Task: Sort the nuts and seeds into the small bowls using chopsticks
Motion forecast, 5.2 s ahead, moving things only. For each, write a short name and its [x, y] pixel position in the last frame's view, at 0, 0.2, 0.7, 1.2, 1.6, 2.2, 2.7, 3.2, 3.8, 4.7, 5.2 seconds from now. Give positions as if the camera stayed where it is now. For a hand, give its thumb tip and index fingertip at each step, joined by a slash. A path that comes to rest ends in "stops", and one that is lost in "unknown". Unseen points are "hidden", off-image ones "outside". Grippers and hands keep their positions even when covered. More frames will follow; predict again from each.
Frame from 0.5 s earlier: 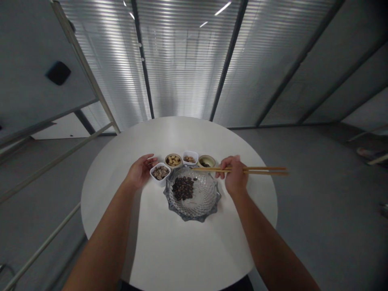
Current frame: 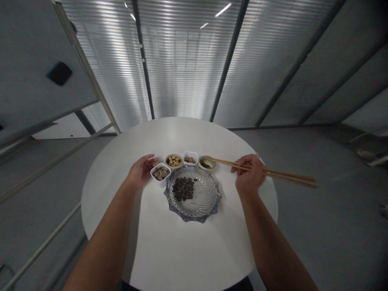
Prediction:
pair of long wooden chopsticks: [261, 171] [249, 171] [232, 172] [231, 172] [235, 170] [253, 170] [233, 172] [231, 174] [233, 172] [233, 172] [230, 171]
right hand: [258, 155]/[241, 166] [238, 157]/[230, 171] [219, 161]/[218, 175] [217, 163]/[217, 177] [227, 157]/[221, 173] [249, 155]/[236, 167] [223, 160]/[220, 177] [220, 163]/[217, 178] [221, 163]/[218, 178] [225, 159]/[220, 176] [220, 158]/[218, 175]

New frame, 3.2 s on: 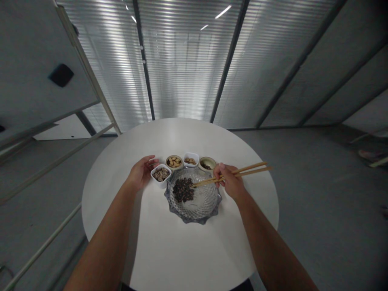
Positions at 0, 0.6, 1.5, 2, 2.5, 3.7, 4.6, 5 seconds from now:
pair of long wooden chopsticks: [232, 175] [234, 174] [234, 173] [231, 172] [236, 173] [252, 171] [229, 174] [240, 172]
right hand: [221, 164]/[217, 180] [222, 165]/[219, 179] [226, 161]/[221, 178] [221, 159]/[219, 176] [224, 162]/[220, 177] [248, 156]/[235, 168] [221, 162]/[214, 178] [236, 157]/[224, 172]

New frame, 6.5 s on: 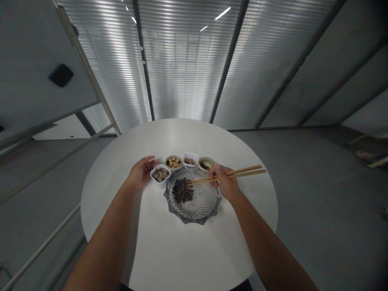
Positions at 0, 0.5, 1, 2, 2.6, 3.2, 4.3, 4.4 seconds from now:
pair of long wooden chopsticks: [227, 176] [226, 177] [225, 178] [225, 177] [226, 177] [259, 171] [223, 176] [223, 176]
right hand: [216, 164]/[211, 180] [212, 167]/[210, 181] [211, 167]/[209, 181] [215, 165]/[211, 180] [216, 164]/[210, 179] [257, 155]/[243, 166] [213, 164]/[210, 179] [215, 163]/[210, 178]

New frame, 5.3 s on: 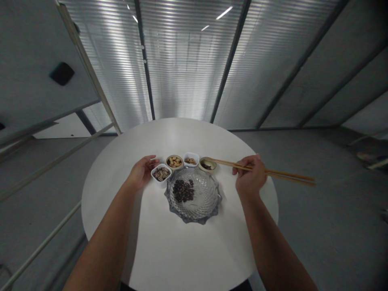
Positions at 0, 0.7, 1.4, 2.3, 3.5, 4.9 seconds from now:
pair of long wooden chopsticks: [261, 171] [230, 174] [229, 175] [238, 178] [223, 181] [241, 167]
right hand: [259, 155]/[245, 166] [218, 163]/[216, 177] [218, 164]/[214, 178] [228, 163]/[219, 177] [211, 169]/[207, 184] [244, 154]/[236, 164]

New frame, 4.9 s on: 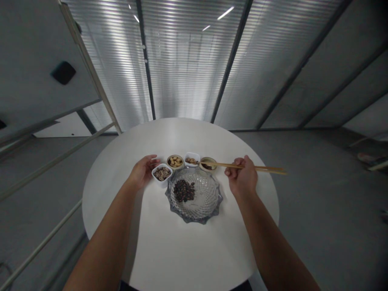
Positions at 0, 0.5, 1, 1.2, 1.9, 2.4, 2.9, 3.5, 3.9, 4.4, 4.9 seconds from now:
pair of long wooden chopsticks: [244, 167] [260, 169] [228, 177] [225, 180] [224, 181] [228, 176] [250, 168] [253, 171] [229, 178] stops
right hand: [247, 155]/[239, 164] [261, 156]/[251, 165] [223, 163]/[215, 179] [215, 168]/[210, 183] [215, 168]/[208, 184] [226, 161]/[214, 177] [255, 155]/[242, 165] [250, 156]/[237, 168] [222, 164]/[216, 182] [212, 170]/[212, 185] [214, 170]/[214, 185]

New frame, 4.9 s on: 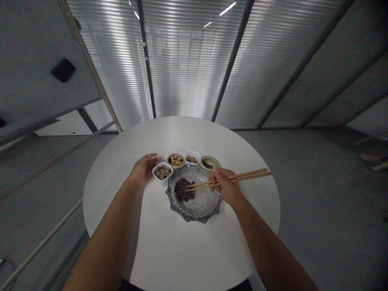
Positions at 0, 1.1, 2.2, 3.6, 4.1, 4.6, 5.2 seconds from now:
pair of long wooden chopsticks: [228, 179] [246, 179] [239, 176] [251, 189] [262, 186] [242, 179] [236, 178]
right hand: [214, 169]/[214, 185] [236, 164]/[227, 179] [228, 162]/[223, 179] [241, 172]/[227, 185] [253, 166]/[238, 175] [228, 168]/[224, 184] [220, 168]/[220, 184]

